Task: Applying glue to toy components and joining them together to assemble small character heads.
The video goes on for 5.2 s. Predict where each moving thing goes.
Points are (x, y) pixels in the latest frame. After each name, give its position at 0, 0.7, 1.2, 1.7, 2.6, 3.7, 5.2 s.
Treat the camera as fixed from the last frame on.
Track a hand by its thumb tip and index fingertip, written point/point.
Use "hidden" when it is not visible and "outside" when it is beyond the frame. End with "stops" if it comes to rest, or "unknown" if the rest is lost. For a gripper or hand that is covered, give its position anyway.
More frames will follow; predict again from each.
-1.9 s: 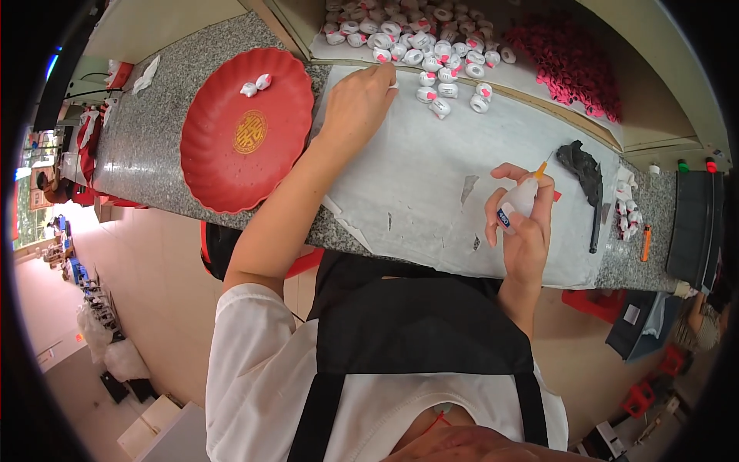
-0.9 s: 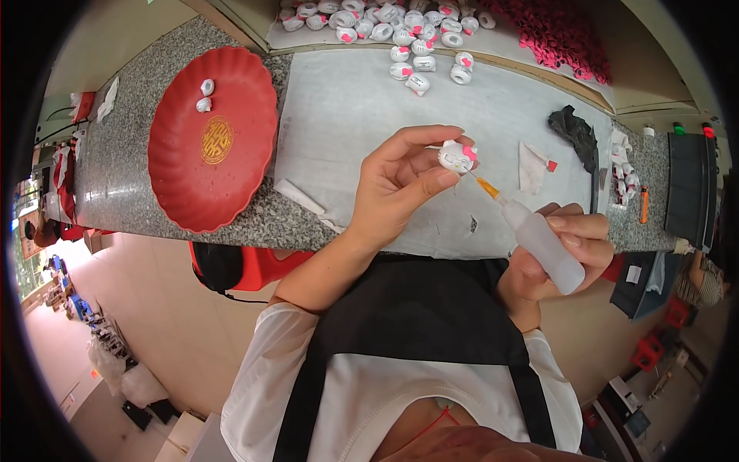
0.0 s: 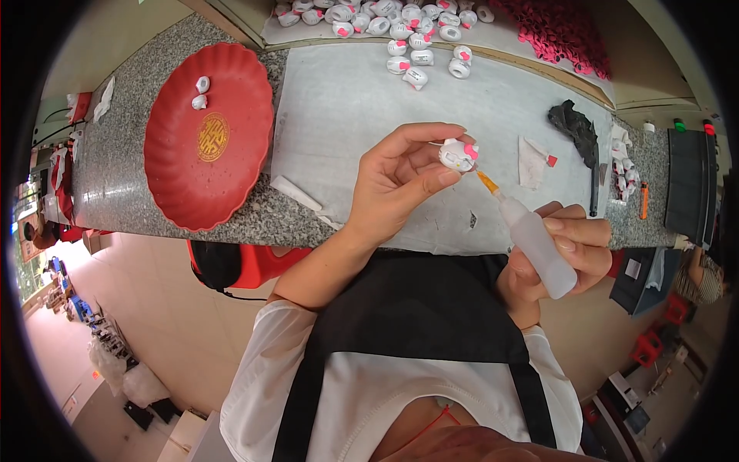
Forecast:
glue bottle with orange nozzle: (536, 246) (525, 245) (544, 231) (557, 48) (540, 73) (495, 185) (353, 367)
white toy head with pink bow: (458, 155) (458, 162) (464, 147) (426, 128) (425, 139) (434, 164) (309, 361)
left hand: (453, 177)/(453, 130) (459, 182)/(466, 141) (459, 169)/(462, 124) (423, 148)/(417, 98) (426, 160)/(422, 113) (425, 184)/(431, 144) (289, 377)/(294, 369)
right hand: (504, 266)/(562, 244) (496, 259)/(556, 243) (514, 242)/(572, 227) (536, 49)/(542, 41) (527, 71)/(529, 61) (440, 199)/(461, 138) (327, 361)/(336, 339)

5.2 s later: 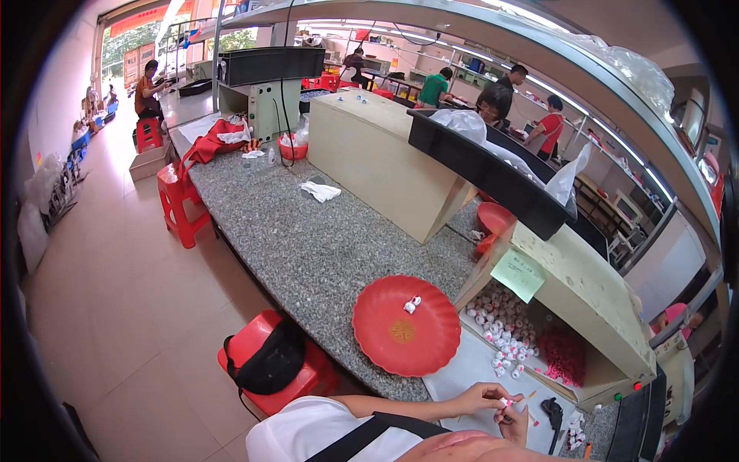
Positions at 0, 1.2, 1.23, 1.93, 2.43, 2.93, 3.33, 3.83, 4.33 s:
glue bottle with orange nozzle: (518, 407) (533, 406) (534, 403) (556, 422) (557, 411) (553, 403) (552, 409) (541, 422) (513, 430)
white toy head with pink bow: (506, 403) (486, 417) (484, 412) (467, 417) (469, 419) (470, 420) (471, 416) (479, 410) (430, 341)
left hand: (501, 405)/(509, 399) (517, 415)/(522, 410) (518, 411)/(523, 406) (544, 423)/(548, 417) (548, 407)/(551, 404) (540, 402)/(545, 395) (545, 403)/(546, 399) (533, 406)/(538, 401) (439, 343)/(448, 333)
right hand: (506, 408)/(513, 400) (520, 416)/(524, 409) (522, 412)/(526, 405) (550, 423)/(549, 418) (551, 410)/(551, 405) (546, 402)/(546, 397) (543, 406)/(544, 399) (531, 417)/(533, 410) (503, 421)/(506, 417)

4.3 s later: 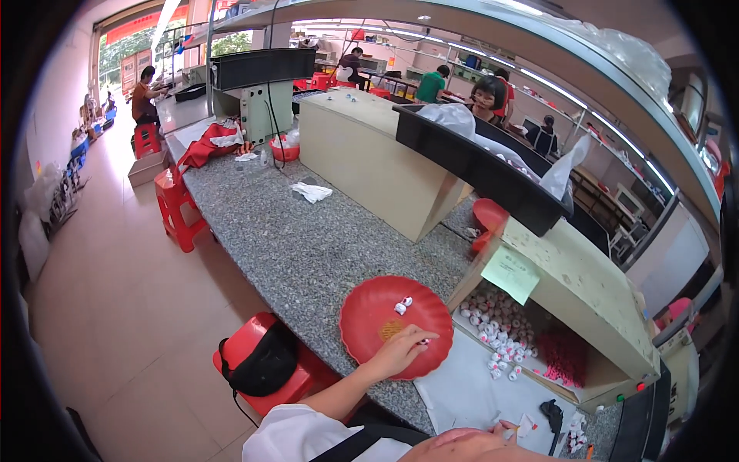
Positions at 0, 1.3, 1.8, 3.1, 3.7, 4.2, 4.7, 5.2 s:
glue bottle with orange nozzle: (507, 434) (535, 424) (544, 427) (576, 395) (562, 400) stops
white toy head with pink bow: (424, 342) (408, 323) stops
white toy head with pink bow: (513, 375) (513, 375) hidden (506, 390) (505, 393) stops
left hand: (424, 346)/(433, 336) (517, 355)/(522, 344) (544, 370)/(551, 367) (542, 380)/(543, 369) (540, 384)/(542, 371) (540, 384)/(541, 372) stops
right hand: (496, 425)/(500, 421) (526, 423)/(527, 418) (537, 424)/(539, 416) (578, 397)/(578, 394) (555, 403)/(567, 399) (548, 405)/(564, 399) unknown

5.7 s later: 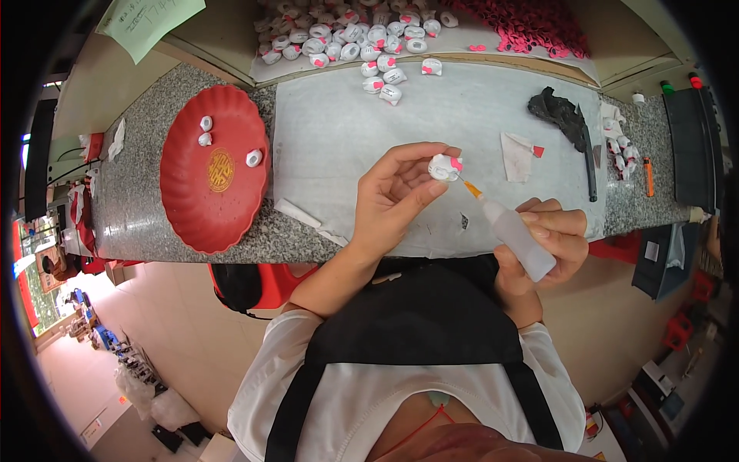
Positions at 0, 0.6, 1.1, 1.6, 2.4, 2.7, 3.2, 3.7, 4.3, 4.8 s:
glue bottle with orange nozzle: (518, 239) (481, 51) (527, 135) (505, 178) (491, 185) (495, 184) (493, 184) (502, 195) stops
white toy head with pink bow: (445, 167) (411, 152) (422, 157) (440, 165) (450, 179) (453, 179) (453, 176) (450, 184) (451, 184) (448, 175)
small pink toy part: hidden hidden (486, 123) (447, 182) hidden hidden hidden hidden hidden hidden
left hand: (443, 188)/(441, 147) (395, 178)/(384, 136) (408, 180)/(398, 139) (436, 183)/(439, 152) (436, 196)/(443, 166) (440, 197)/(448, 169) (445, 197)/(448, 165) (444, 201)/(445, 175) (445, 199)/(448, 176) (442, 196)/(446, 170)
right hand: (495, 249)/(540, 228) (477, 61)/(481, 44) (486, 135)/(489, 121) (463, 188)/(470, 178) (450, 196)/(457, 167) (457, 198)/(462, 171) (460, 194)/(461, 169) (464, 202)/(462, 175) (470, 202)/(467, 175) (465, 199)/(460, 171)

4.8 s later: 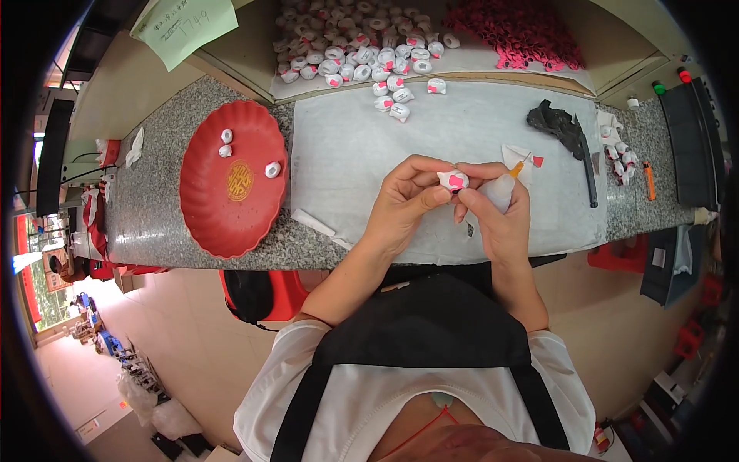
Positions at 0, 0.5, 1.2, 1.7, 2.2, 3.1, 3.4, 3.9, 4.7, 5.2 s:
glue bottle with orange nozzle: (498, 191) (510, 208) (496, 201) (506, 198) (526, 202) (490, 222) (489, 217) (493, 221) (481, 224) (519, 174)
white toy head with pink bow: (453, 180) (463, 203) (308, 157) (209, 191) stops
white toy head with pink bow: (436, 85) (436, 85) (436, 85) (434, 116) (429, 157) (427, 170) (432, 169) (432, 170) (435, 175) (418, 158)
left hand: (445, 191)/(448, 169) (452, 216)/(452, 194) (325, 170)/(303, 145) (442, 101)/(452, 86) (456, 170)/(459, 155) (421, 182)/(412, 149) (426, 180)/(418, 145) (428, 183)/(419, 147) (434, 188)/(429, 156) (424, 171)/(413, 135)
right hand: (465, 194)/(460, 170) (472, 211)/(470, 188) (465, 210)/(460, 175) (478, 203)/(478, 180) (523, 214)/(524, 172) (463, 245)/(505, 209) (460, 235)/(502, 204) (466, 233)/(506, 208) (453, 238)/(492, 210) (497, 181)/(526, 158)

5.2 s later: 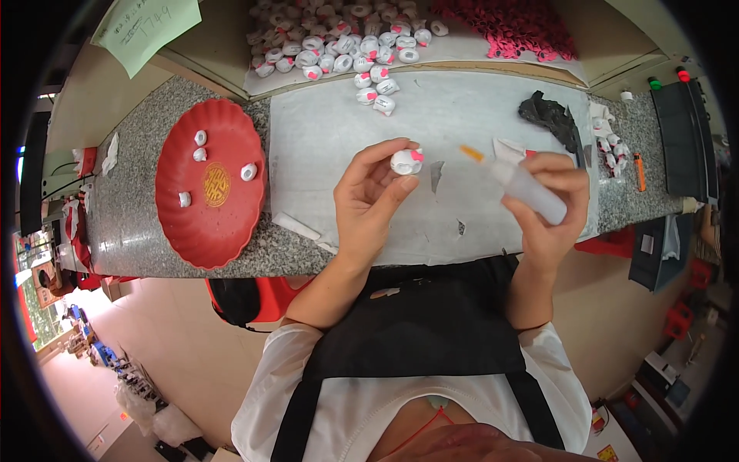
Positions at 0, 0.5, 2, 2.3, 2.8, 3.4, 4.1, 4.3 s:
glue bottle with orange nozzle: (527, 189) (492, 71) (490, 190) (479, 198) (485, 200) (443, 223) (504, 308) (505, 291)
white toy head with pink bow: (406, 162) (379, 181) (435, 184) (435, 187) (448, 203) (385, 249) (436, 341) (442, 316)
left hand: (418, 183)/(404, 143) (395, 192)/(379, 152) (431, 198)/(431, 169) (428, 200)/(429, 167) (437, 220)/(447, 190) (396, 266)/(396, 232) (424, 376)/(441, 349) (432, 347)/(449, 320)
right hand: (502, 197)/(535, 171) (486, 74)/(496, 60) (452, 194)/(457, 186) (443, 206)/(448, 174) (453, 213)/(454, 188) (411, 246)/(415, 219) (471, 313)/(475, 287) (462, 293)/(469, 266)

